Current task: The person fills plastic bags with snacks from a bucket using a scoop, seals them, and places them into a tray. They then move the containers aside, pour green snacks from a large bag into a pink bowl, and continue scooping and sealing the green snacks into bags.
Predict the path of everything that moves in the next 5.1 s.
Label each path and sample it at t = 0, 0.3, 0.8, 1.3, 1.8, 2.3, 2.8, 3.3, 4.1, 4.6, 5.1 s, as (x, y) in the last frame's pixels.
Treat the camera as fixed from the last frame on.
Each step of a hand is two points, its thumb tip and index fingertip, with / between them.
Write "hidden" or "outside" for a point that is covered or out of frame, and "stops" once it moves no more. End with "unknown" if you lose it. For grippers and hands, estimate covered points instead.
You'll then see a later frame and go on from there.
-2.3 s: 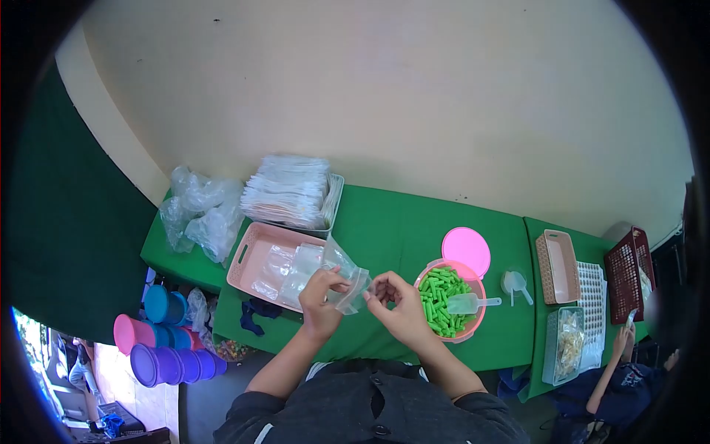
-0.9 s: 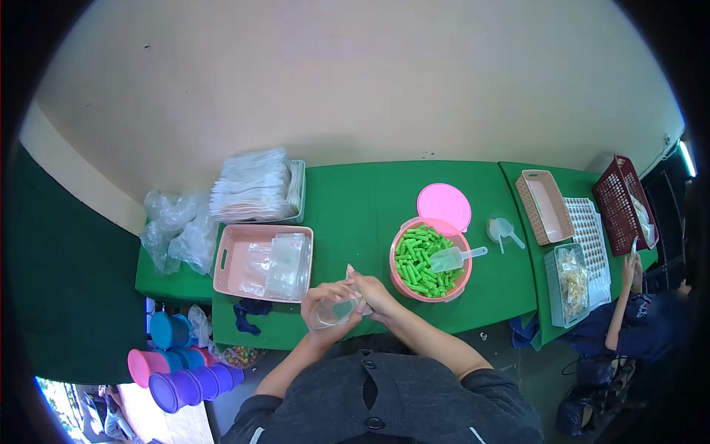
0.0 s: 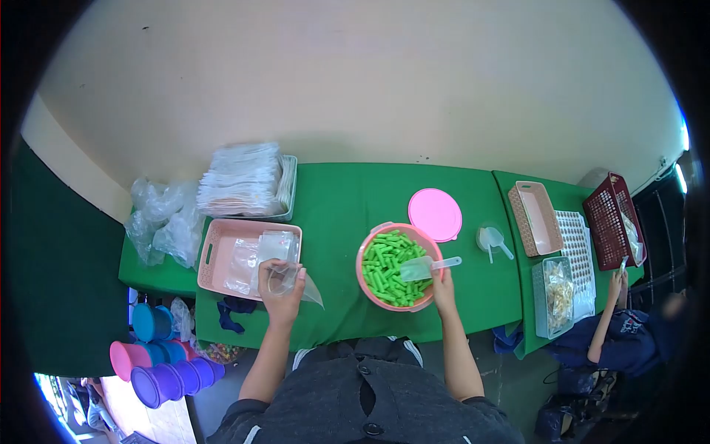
clear zip bag: (294, 283) (299, 278) (303, 297) (305, 298) (305, 300) (305, 298) (305, 298) (306, 296) (331, 291) (308, 289) (300, 288)
pink bowl of green snacks: (398, 266) (353, 278) stops
clear plastic scoop: (424, 268) (424, 268) (379, 264) (370, 259) (370, 276) (366, 272) (357, 274) (362, 273) (341, 293) (343, 243) (357, 249)
left hand: (302, 271)/(282, 263) (314, 273)/(299, 261) (317, 289)/(302, 278) (318, 290)/(304, 279) (318, 293)/(304, 281) (318, 293)/(305, 280) (319, 293)/(305, 281) (322, 297)/(303, 278) (344, 305)/(331, 272) (322, 292)/(304, 270) (315, 292)/(297, 271)
right hand: (434, 266)/(435, 260) (390, 282)/(392, 271) (393, 263)/(394, 261) (380, 267)/(381, 262) (390, 264)/(388, 264) (389, 267)/(388, 265) (381, 267)/(379, 265) (393, 264)/(389, 264) (376, 289)/(378, 280) (362, 251)/(361, 245) (376, 241)/(376, 242)

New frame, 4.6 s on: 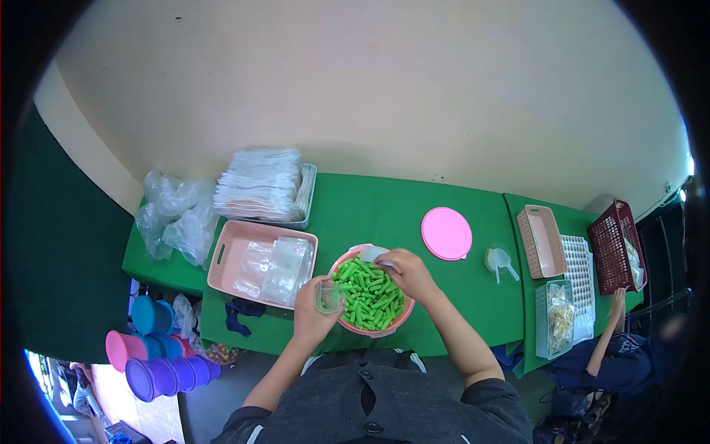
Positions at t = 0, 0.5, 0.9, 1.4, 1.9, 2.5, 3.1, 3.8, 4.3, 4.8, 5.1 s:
clear zip bag: (328, 297) (316, 295) (320, 296) (319, 298) (334, 300) (354, 304) (317, 303) (306, 296) (308, 298) (351, 302) (336, 297)
clear plastic scoop: (376, 256) (386, 264) (379, 268) (379, 278) (391, 290) (376, 305) (383, 280) (379, 287) (378, 281) (381, 294) (394, 278)
left hand: (341, 302)/(327, 279) (333, 301)/(318, 279) (334, 304)/(319, 283) (333, 307)/(319, 286) (341, 309)/(334, 282) (366, 323)/(357, 285) (278, 292)/(282, 256) (309, 297)/(291, 260) (315, 298)/(295, 263) (357, 315)/(350, 280) (348, 311)/(329, 279)
right hand: (384, 264)/(383, 259) (395, 255)/(395, 256) (392, 260)/(392, 260) (396, 271)/(392, 271) (414, 275)/(408, 276) (389, 300)/(392, 294) (398, 273)/(396, 272) (395, 278)/(394, 278) (407, 272)/(401, 274) (408, 289)/(409, 280) (419, 274)/(420, 269)

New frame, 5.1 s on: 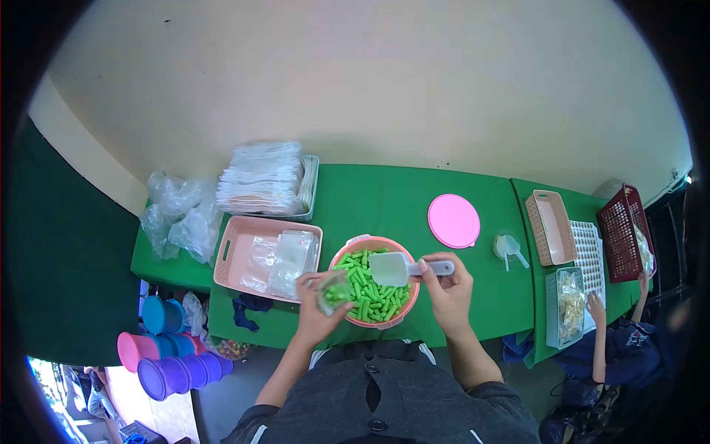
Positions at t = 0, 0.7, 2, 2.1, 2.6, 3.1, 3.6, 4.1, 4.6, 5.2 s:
clear zip bag: (334, 293) (356, 306) (378, 323) (384, 313) (558, 284) (572, 254) (553, 228) stops
pink bowl of green snacks: (374, 281) (374, 281) (374, 281) (374, 281) (374, 281) (374, 281) (374, 281) (393, 278) (453, 268) (462, 266)
clear zip bag: hidden hidden hidden hidden (295, 257) (295, 257) (295, 258) (290, 254) (356, 247) (462, 258)
left hand: (352, 305)/(332, 273) (343, 289)/(341, 287) (359, 300)/(365, 292) (362, 300)/(367, 287) (287, 290)/(283, 279) (286, 291)/(281, 277) (301, 289)/(279, 271) (286, 278)/(282, 274) (347, 277)/(345, 270) (464, 295)/(460, 285)
right hand: (423, 266)/(424, 260) (370, 294)/(372, 277) (390, 292)/(384, 293) (401, 289)/(396, 291) (560, 307)/(560, 306) (572, 274)/(569, 271) (491, 221)/(484, 217) (433, 273)/(431, 265) (488, 257)/(489, 251) (479, 305)/(485, 293)

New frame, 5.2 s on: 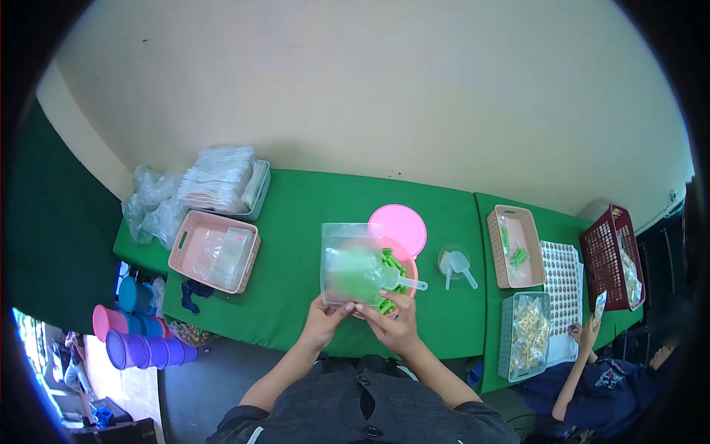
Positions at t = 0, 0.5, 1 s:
clear zip bag: (352, 264) (357, 316) (323, 310)
left hand: (348, 303)/(349, 293) (322, 324)/(318, 301) (316, 304)/(319, 295)
right hand: (368, 317)/(364, 304) (379, 310)/(381, 307) (344, 276)/(339, 281)

